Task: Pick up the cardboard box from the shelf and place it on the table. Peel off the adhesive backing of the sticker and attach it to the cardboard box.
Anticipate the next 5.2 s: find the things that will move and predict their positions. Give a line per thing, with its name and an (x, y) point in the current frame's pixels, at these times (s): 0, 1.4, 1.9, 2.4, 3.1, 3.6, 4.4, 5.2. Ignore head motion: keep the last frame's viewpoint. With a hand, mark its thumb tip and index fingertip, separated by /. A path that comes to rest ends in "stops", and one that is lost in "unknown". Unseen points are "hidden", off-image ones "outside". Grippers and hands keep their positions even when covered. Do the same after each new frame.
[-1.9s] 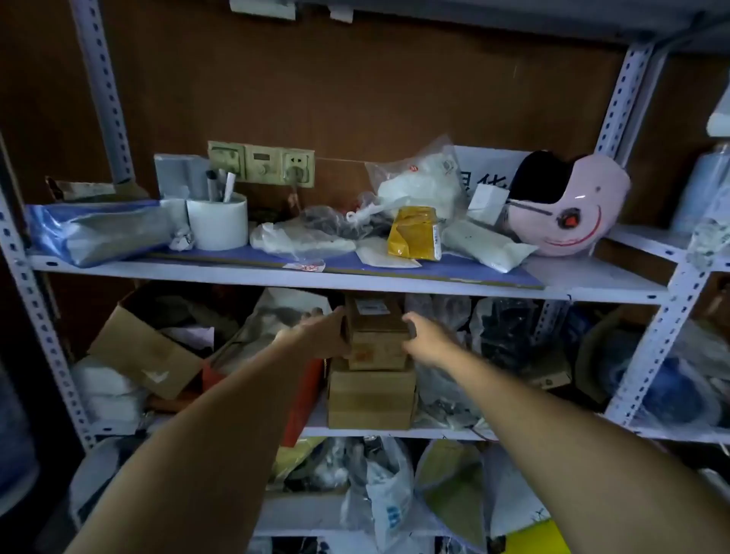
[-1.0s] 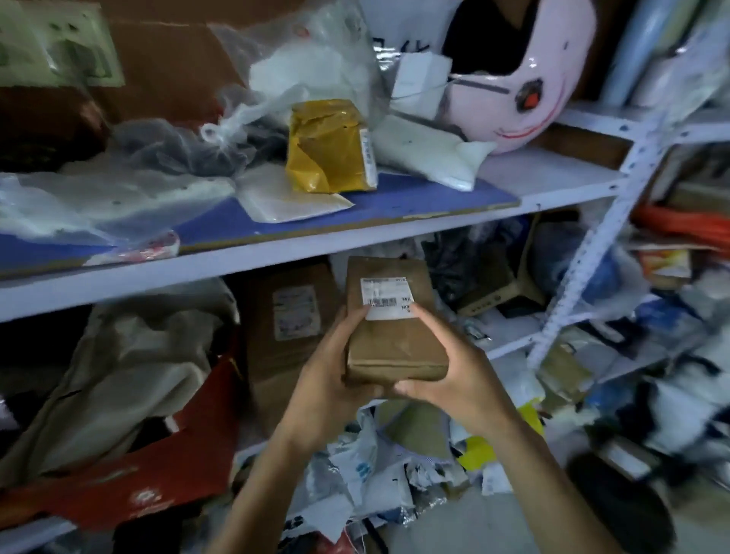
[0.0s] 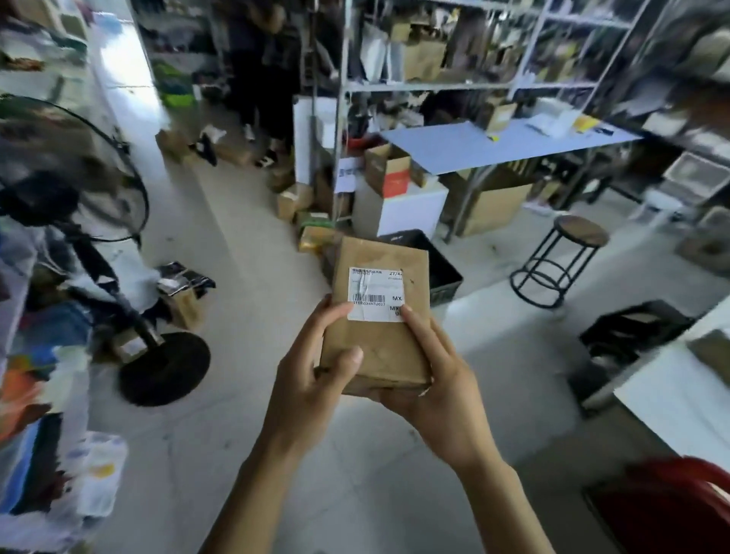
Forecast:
small sealed cardboard box: (379, 316) (568, 172) (592, 150) (608, 140) (592, 114) (573, 103) (518, 91) (510, 127)
left hand: (356, 347)/(356, 304) (550, 180)/(562, 167) (578, 155)/(588, 147) (598, 144)/(605, 136) (582, 124)/(587, 114) (566, 111)/(569, 102) (518, 98)/(516, 93) (515, 131)/(510, 127)
right hand: (367, 393)/(401, 304) (543, 202)/(581, 174) (573, 175)/(604, 149) (593, 160)/(616, 141) (591, 122)/(598, 115) (573, 110)/(578, 101) (525, 97)/(521, 88) (517, 133)/(511, 125)

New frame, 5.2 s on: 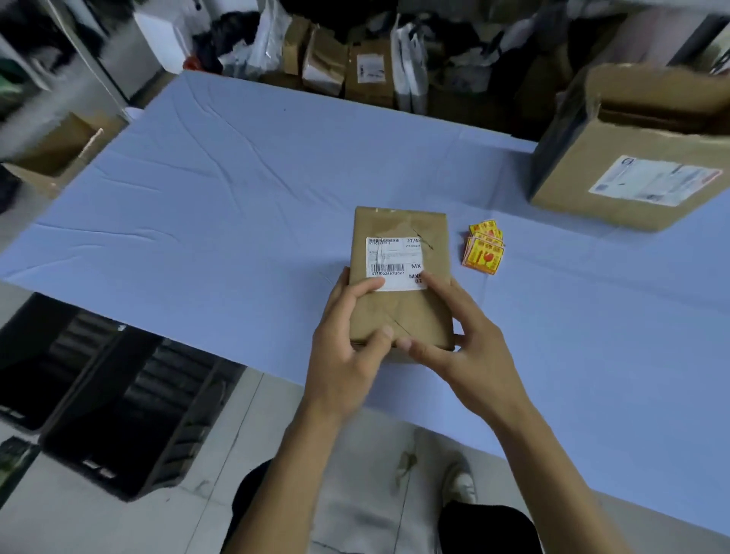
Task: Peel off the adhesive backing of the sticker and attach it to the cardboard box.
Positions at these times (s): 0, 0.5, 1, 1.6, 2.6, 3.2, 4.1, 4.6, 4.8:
small sealed cardboard box: (400, 280) (393, 339) (387, 288) (383, 257) (367, 233) stops
yellow and red fragile sticker: (484, 256) (484, 256) (484, 256) (484, 256) (484, 256) (486, 256) (422, 308) (400, 307) (397, 307)
left hand: (387, 326)/(386, 280) (382, 358)/(379, 319) (369, 317)/(350, 273) (369, 305)/(318, 230) (403, 311)/(413, 277) (482, 263)/(478, 230) (420, 305)/(419, 310) (400, 327)/(386, 312) (397, 325)/(378, 302)
right hand: (401, 340)/(421, 274) (394, 383)/(418, 319) (386, 332)/(405, 280) (395, 286)/(418, 239) (431, 303)/(439, 259) (497, 251)/(509, 248) (439, 307)/(436, 318) (424, 323)/(416, 336) (420, 325)/(413, 333)

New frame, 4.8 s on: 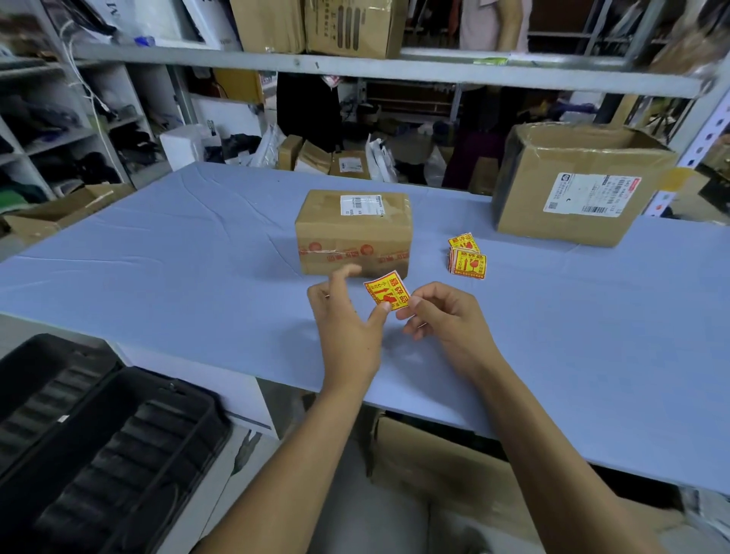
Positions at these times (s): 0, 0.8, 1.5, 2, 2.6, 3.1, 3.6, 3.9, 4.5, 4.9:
yellow and red fragile sticker: (388, 292) (403, 304) (402, 310) (402, 309) (404, 311) (388, 308) (385, 302) (403, 302) stops
left hand: (390, 300)/(369, 272) (402, 307)/(406, 296) (396, 308)/(401, 317) (399, 313)/(406, 314) (397, 311)/(403, 316) (396, 304)/(383, 289) (402, 306)/(379, 292) (396, 304)/(401, 305) stops
right hand: (413, 301)/(407, 308) (412, 307)/(402, 313) (408, 311)/(401, 321) stops

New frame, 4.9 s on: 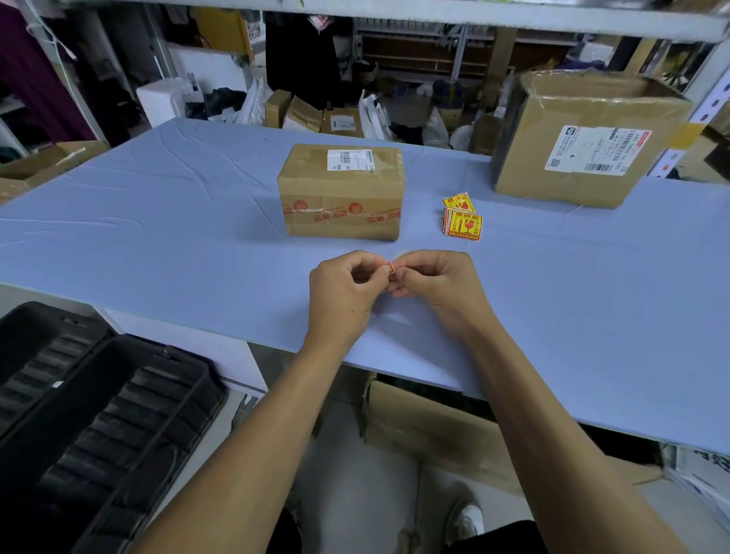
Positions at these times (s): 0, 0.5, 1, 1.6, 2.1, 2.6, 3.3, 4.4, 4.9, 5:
yellow and red fragile sticker: (391, 268) (390, 267) (391, 267) (393, 265) (393, 266) (392, 267) (383, 271) (414, 287) (417, 280) (415, 281)
white sticker backing paper: hidden hidden hidden hidden hidden hidden (399, 262) (466, 259) stops
left hand: (383, 267)/(391, 268) (382, 266)/(388, 266) (384, 267)/(391, 268) (386, 269)/(392, 268) (390, 270)/(395, 270) (389, 272)/(394, 269) (372, 267)/(377, 273) (392, 261)/(384, 285) (391, 271)/(395, 274) (388, 268)/(394, 271)
right hand: (400, 274)/(388, 274) (396, 276)/(387, 272) (398, 274)/(388, 275) (401, 269)/(391, 274) (399, 272)/(391, 278) (401, 269)/(391, 279) (424, 272)/(414, 278) (437, 280)/(429, 305) (442, 279)/(432, 288) (437, 279)/(428, 287)

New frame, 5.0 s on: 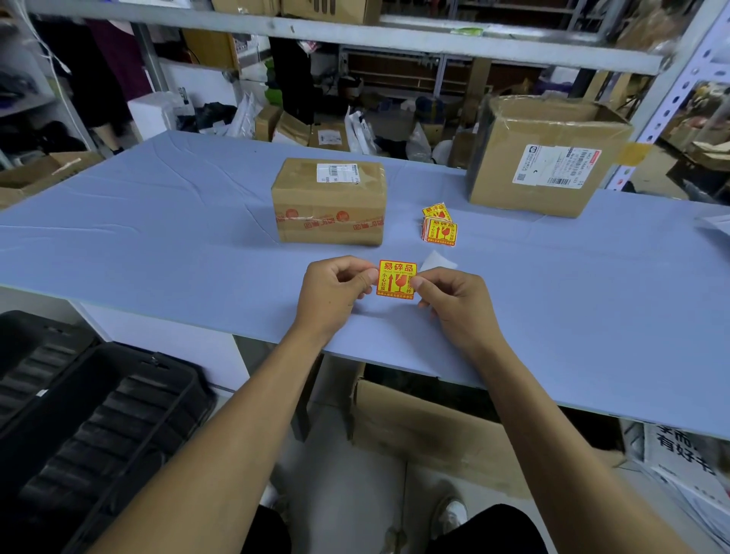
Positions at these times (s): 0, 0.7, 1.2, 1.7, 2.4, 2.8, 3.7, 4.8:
yellow and red fragile sticker: (396, 280) (362, 217) stops
left hand: (372, 269)/(378, 272) (350, 212)/(350, 206) (357, 212)/(339, 202) (355, 210)/(341, 209) (355, 208)/(338, 211) (353, 206)/(335, 214) (353, 230)/(342, 181) (352, 210)/(314, 166)
right hand: (416, 279)/(408, 285) (374, 213)/(375, 229) (379, 205)/(384, 227) (378, 206)/(383, 228) (375, 207)/(382, 232) (375, 207)/(383, 233) (366, 224)/(382, 180) (366, 213)/(379, 184)

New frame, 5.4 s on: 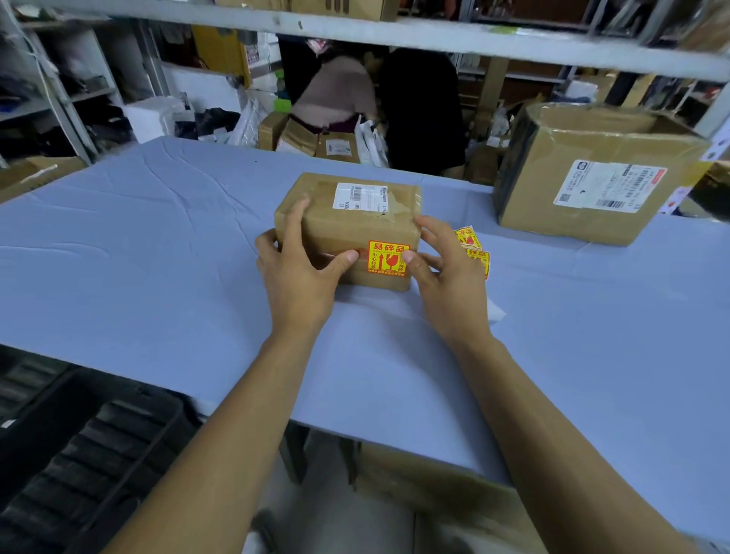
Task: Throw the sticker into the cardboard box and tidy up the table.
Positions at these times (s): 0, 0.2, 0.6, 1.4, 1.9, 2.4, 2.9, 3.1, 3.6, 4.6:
small sealed cardboard box: (350, 230) (353, 232) (343, 230) (343, 230) (343, 230) (343, 230) (343, 230) (343, 230) (343, 230) (473, 286)
yellow and red fragile sticker: (388, 258) (388, 258) (388, 258) (388, 258) (388, 258) (388, 258) (388, 258) (388, 258) (388, 258) (531, 321)
white sticker backing paper: (494, 311) (494, 311) (461, 302) (478, 325) (472, 318) (471, 330) (514, 262) (558, 157) hidden hidden
left hand: (355, 252)/(307, 197) (348, 256)/(293, 202) (462, 327)/(446, 305) (484, 327)/(493, 328) (485, 323)/(489, 327) (498, 326)/(503, 323) (538, 252)/(539, 262) (596, 127)/(581, 138) (513, 115)/(523, 125) (421, 311)/(419, 234)
right hand: (411, 252)/(416, 221) (422, 263)/(425, 236) (484, 323)/(479, 333) (512, 332)/(506, 336) (498, 334)/(496, 329) (504, 333)/(501, 330) (578, 260)/(560, 263) (656, 155)/(636, 165) (626, 127)/(616, 143) (554, 317)/(563, 254)

